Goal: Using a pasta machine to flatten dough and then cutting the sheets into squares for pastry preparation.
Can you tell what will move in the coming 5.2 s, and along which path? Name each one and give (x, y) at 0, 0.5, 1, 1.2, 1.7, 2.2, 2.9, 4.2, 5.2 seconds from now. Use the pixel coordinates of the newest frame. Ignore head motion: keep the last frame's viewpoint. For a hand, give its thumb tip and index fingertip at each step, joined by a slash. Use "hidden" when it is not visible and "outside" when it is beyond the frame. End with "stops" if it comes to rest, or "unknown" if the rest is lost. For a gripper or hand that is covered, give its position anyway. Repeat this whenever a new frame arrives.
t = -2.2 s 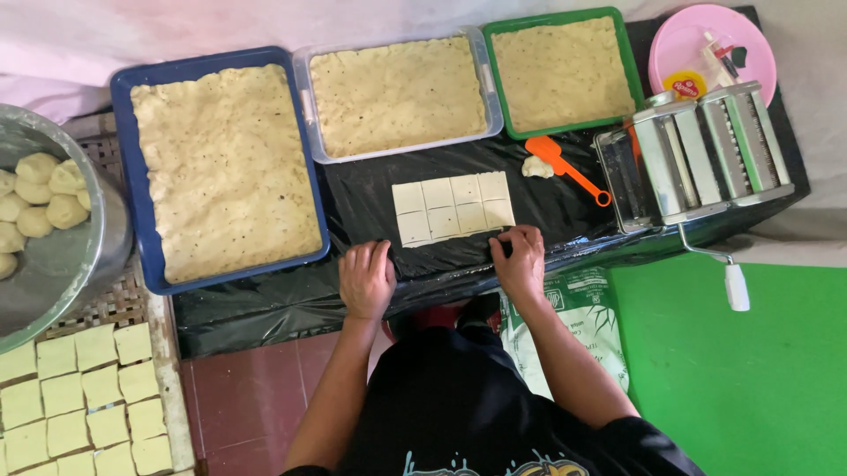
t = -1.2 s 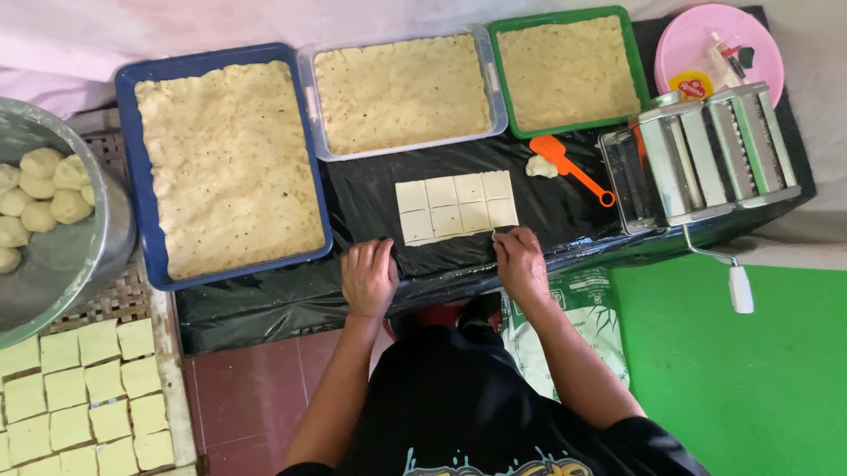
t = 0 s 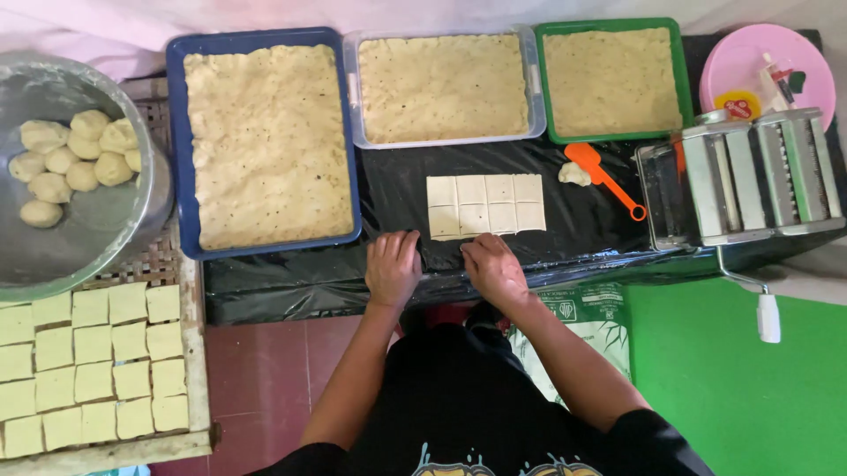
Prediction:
right hand: (463, 253)/(463, 250) (447, 247)/(446, 244) (446, 255)/(432, 246) (449, 254)/(435, 247) (449, 258)/(432, 247) (456, 257)/(440, 246) (462, 261)/(444, 244) (470, 254)/(470, 249) (472, 253)/(464, 243)

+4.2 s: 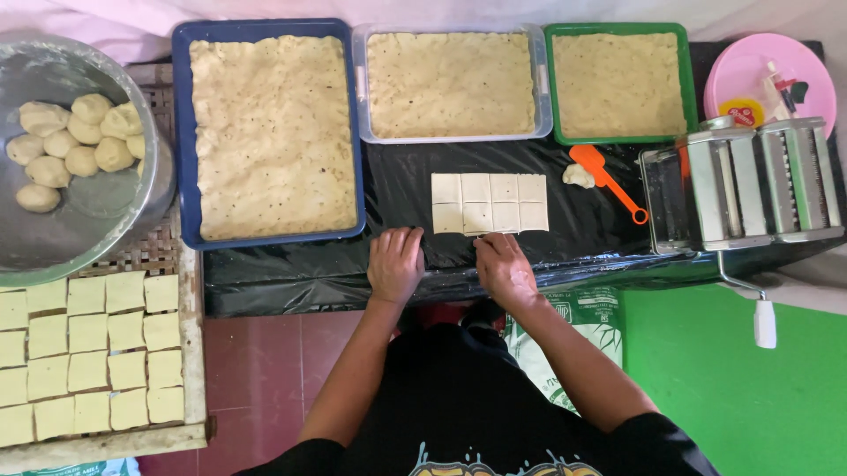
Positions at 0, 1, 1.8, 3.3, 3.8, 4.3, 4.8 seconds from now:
thin dough trimming: (476, 235) (477, 235) (477, 235) (486, 233) (490, 233) (494, 234) (499, 232)
right hand: (475, 250)/(474, 245) (477, 250)/(469, 239) (480, 251)/(472, 240) (485, 248)/(477, 238) (490, 249)/(484, 237) (495, 254)/(479, 233) (500, 250)/(487, 236)

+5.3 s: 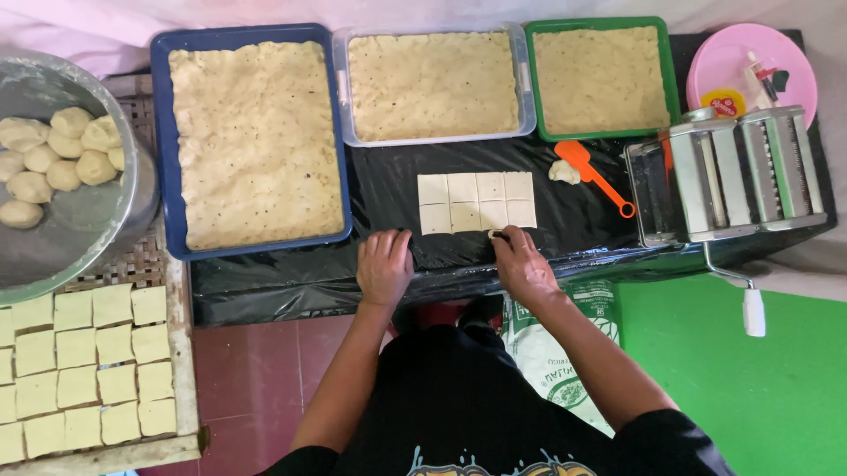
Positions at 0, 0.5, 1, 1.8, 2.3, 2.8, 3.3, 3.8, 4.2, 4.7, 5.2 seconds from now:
thin dough trimming: (496, 234) (501, 234) (505, 232) (514, 231) (516, 232) (517, 234) (513, 244) (537, 221) (573, 168) (570, 169) (562, 171)
right hand: (500, 253)/(492, 240) (509, 252)/(499, 240) (511, 255)/(491, 233) (516, 252)/(500, 230) (518, 255)/(501, 235) (520, 251)/(512, 240) (507, 247)/(511, 239) (535, 228)/(535, 219) (574, 164)/(576, 160) (574, 174)/(572, 160) (565, 180)/(561, 172)

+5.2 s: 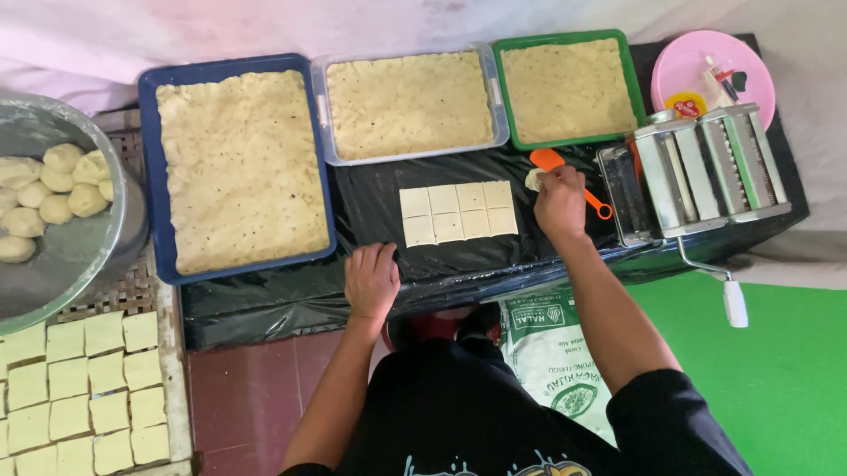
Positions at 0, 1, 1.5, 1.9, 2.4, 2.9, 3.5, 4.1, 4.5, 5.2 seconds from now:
cut dough square: (498, 194) (498, 194) (498, 194) (498, 194) (498, 194) (498, 194) (496, 193) (490, 197) (447, 244) (433, 262)
left hand: (388, 256)/(393, 245) (387, 255)/(393, 246) (387, 256)/(393, 246) (389, 257)/(393, 247) (389, 255)/(393, 245) (389, 256)/(393, 247) (388, 255)/(393, 246) (387, 256)/(391, 243) (390, 234)/(418, 222) (387, 249)/(422, 236)
right hand: (545, 186)/(540, 179) (509, 197)/(512, 182) (510, 200)/(512, 180) (513, 197)/(514, 179) (509, 192)/(515, 184) (509, 189)/(515, 186) (501, 193)/(514, 183) (495, 195)/(495, 183) (451, 231)/(443, 221) (468, 245)/(453, 223)

